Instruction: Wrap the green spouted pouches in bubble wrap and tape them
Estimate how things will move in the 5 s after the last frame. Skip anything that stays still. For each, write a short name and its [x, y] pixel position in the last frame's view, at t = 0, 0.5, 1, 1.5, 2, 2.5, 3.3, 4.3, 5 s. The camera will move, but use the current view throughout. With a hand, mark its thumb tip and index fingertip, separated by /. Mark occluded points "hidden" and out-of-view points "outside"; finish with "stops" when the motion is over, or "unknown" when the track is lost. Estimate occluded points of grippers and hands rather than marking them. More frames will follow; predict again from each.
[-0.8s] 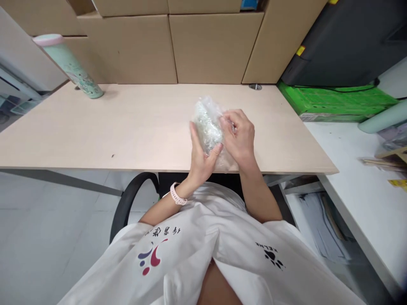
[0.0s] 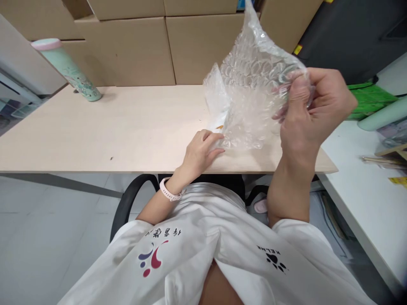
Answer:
green spouted pouch: [219, 117] [199, 138] [204, 138] [208, 142] [222, 142] [217, 131] [198, 148] [229, 137] [227, 142]
clear bubble wrap sheet with orange tape: [251, 95] [261, 122] [252, 136] [257, 137] [257, 137] [257, 137] [257, 137] [262, 135] [264, 134]
left hand: [225, 148]/[225, 137] [165, 145]/[165, 145] [213, 163]/[218, 160] [185, 159]/[190, 150] [209, 172]/[209, 157] [203, 173]/[206, 161] [190, 171]/[189, 156] [243, 171]/[250, 152] [248, 169]/[248, 168]
right hand: [308, 74]/[285, 80] [359, 89]/[339, 92] [227, 141]/[220, 131] [232, 146]/[229, 147] [226, 145]/[231, 133] [224, 137]/[225, 130] [209, 161]/[206, 152] [229, 154]/[230, 163] [262, 151]/[257, 154]

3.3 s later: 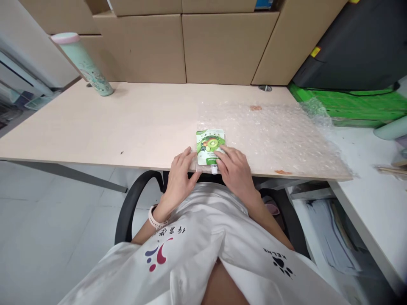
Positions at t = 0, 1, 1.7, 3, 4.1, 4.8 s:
green spouted pouch: [211, 147] [246, 138] [240, 143] [244, 148] [240, 140] [238, 139]
clear bubble wrap sheet with orange tape: [268, 139] [276, 137] [277, 136] [275, 138] [251, 127] [239, 124]
left hand: [199, 170]/[199, 154] [255, 173]/[263, 154] [258, 172]/[257, 170] [240, 161]/[231, 142] [245, 164]/[252, 154] [235, 165]/[235, 141]
right hand: [218, 160]/[215, 152] [241, 155]/[239, 164] [275, 154]/[268, 157] [249, 151]/[243, 150] [259, 159]/[251, 154] [234, 159]/[226, 153]

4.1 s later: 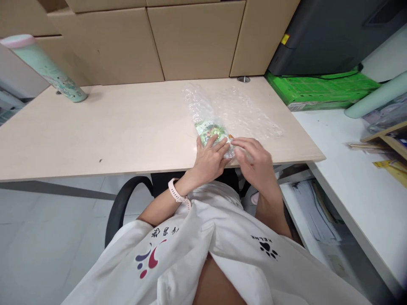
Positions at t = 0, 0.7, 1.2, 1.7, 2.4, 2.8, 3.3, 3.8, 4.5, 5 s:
green spouted pouch: [213, 136] [209, 135] [217, 132] [219, 133] [222, 133] [221, 134] [219, 136] [216, 133] [222, 171] [214, 150]
clear bubble wrap sheet with orange tape: [228, 121] [214, 120] [218, 125] [222, 126] [223, 126] [224, 125] [221, 126] [217, 117] [223, 162] [214, 150]
left hand: [227, 159]/[233, 147] [215, 160]/[212, 137] [230, 153]/[228, 141] [229, 152]/[233, 145] [223, 157]/[225, 139] [227, 158]/[227, 152] [226, 155]/[225, 153] [220, 159]/[221, 158] [162, 129]/[227, 111] [199, 139]/[199, 126]
right hand: [237, 151]/[229, 148] [213, 155]/[206, 149] [230, 157]/[230, 161] [258, 143]/[261, 147] [228, 153]/[223, 155] [237, 146]/[236, 143] [233, 141]/[238, 129] [216, 136]/[219, 132] [233, 173]/[229, 158] [221, 148]/[224, 144]

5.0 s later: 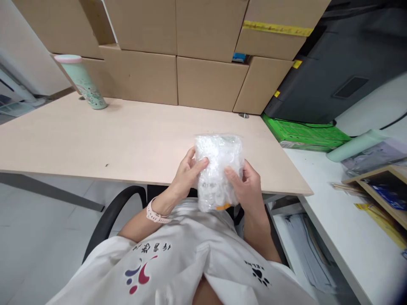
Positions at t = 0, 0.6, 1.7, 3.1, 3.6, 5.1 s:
green spouted pouch: [219, 169] [211, 157] [214, 151] [206, 159] [214, 156] [202, 162]
clear bubble wrap sheet with orange tape: [219, 169] [211, 158] [214, 148] [238, 138] [244, 140] [235, 159]
left hand: [209, 158]/[208, 147] [218, 173]/[213, 147] [222, 178]/[206, 146] [194, 161]/[182, 144] [222, 179]/[231, 172] [193, 165]/[191, 150]
right hand: [226, 168]/[228, 166] [219, 157]/[224, 145] [208, 170]/[213, 144] [281, 136]/[263, 129] [298, 140]/[280, 127] [211, 172]/[208, 161]

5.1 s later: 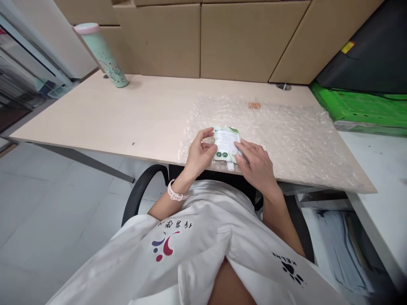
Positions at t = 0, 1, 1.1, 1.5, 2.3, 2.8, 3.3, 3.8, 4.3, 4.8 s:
green spouted pouch: [226, 144] [199, 142] [200, 142] [198, 142] [197, 143] [197, 142] [203, 138] [233, 140] stops
clear bubble wrap sheet with orange tape: [270, 140] [270, 140] [270, 140] [270, 140] [269, 141] [272, 142] [278, 142] [296, 144] stops
left hand: [217, 146]/[214, 129] [186, 139]/[188, 129] [184, 143]/[185, 132] [182, 152]/[183, 139] [182, 137]/[182, 140] [182, 140]/[185, 126] [195, 142]/[188, 130] [239, 157]/[243, 151] [242, 161]/[247, 165] [231, 163]/[218, 133]
right hand: [237, 155]/[234, 143] [234, 158]/[230, 149] [235, 158]/[230, 149] [203, 160]/[197, 146] [199, 164]/[194, 149] [199, 164]/[194, 149] [206, 162]/[201, 145] [234, 170]/[228, 160] [249, 158]/[238, 150] [227, 173]/[234, 151]

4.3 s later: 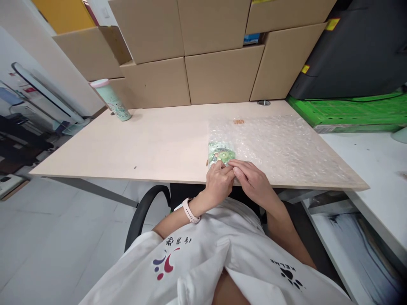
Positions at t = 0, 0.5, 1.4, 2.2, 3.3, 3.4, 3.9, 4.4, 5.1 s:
green spouted pouch: [221, 157] [222, 157] [242, 154] [230, 159] [239, 155] stops
clear bubble wrap sheet with orange tape: [279, 152] [277, 151] [265, 145] [245, 144] [242, 146] [242, 146] [240, 146] stops
left hand: [234, 173]/[239, 177] [220, 176]/[207, 151] [254, 178]/[262, 174] [235, 174]/[224, 151] [256, 177]/[253, 174] [256, 177]/[252, 176] [253, 176]/[250, 177] [251, 180]/[252, 165] [250, 178]/[250, 178]
right hand: [237, 169]/[227, 164] [221, 186]/[224, 165] [273, 174]/[267, 171] [242, 171]/[235, 171] [283, 168]/[284, 167] [278, 164]/[283, 166] [268, 163]/[275, 171] [253, 167]/[245, 168] [253, 159]/[259, 147]

